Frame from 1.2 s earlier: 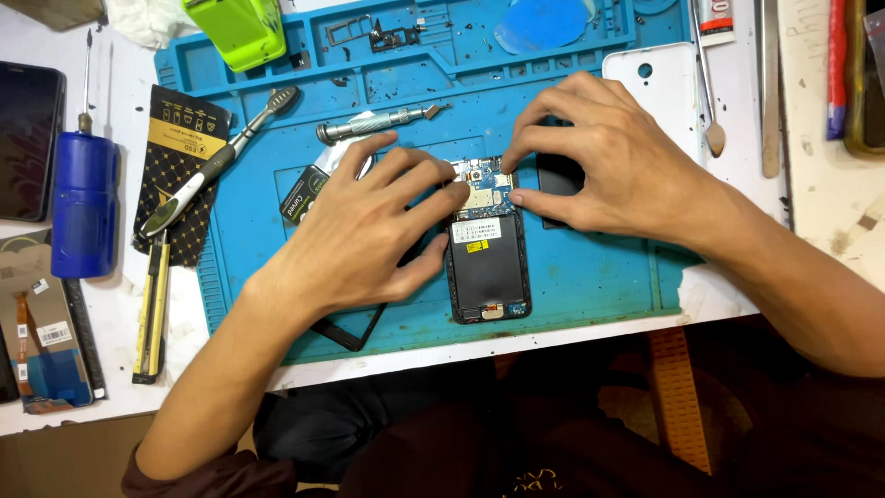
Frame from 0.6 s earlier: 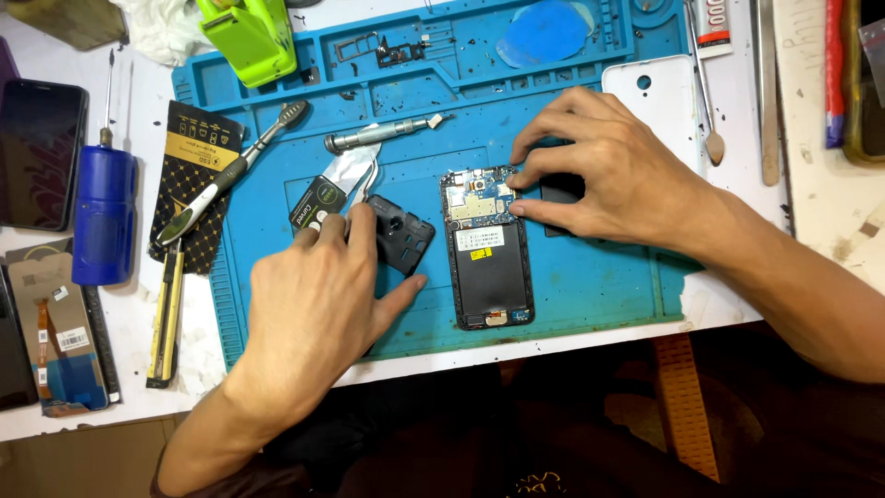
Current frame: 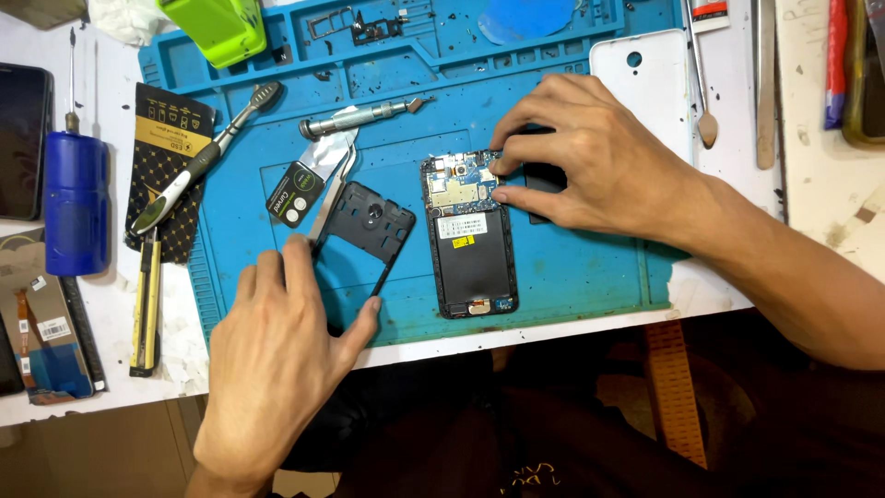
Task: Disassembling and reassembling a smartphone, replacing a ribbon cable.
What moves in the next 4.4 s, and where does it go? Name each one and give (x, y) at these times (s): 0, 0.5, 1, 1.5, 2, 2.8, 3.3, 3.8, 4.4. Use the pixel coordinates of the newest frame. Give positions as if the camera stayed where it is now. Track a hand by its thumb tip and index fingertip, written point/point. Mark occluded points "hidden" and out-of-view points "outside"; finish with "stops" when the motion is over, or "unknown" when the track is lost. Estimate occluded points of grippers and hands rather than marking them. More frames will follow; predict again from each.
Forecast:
black plastic phone midframe: (357, 257) (353, 268) (366, 273) (463, 244) (460, 250) (457, 246) stops
left hand: (375, 301)/(303, 257) (373, 328)/(300, 280) (390, 332)/(325, 278) (512, 282)/(422, 241) (500, 270)/(438, 261) (433, 194)/(417, 179) (431, 207)/(421, 174) (431, 233)/(426, 162) (438, 273)/(422, 152)
right hand: (496, 202)/(505, 175) (497, 198)/(506, 171) (501, 201)/(501, 173) (507, 192)/(516, 173) (499, 215)/(489, 157) (493, 233)/(499, 164) (493, 235)/(494, 162) (497, 229)/(499, 158) (503, 268)/(504, 161)

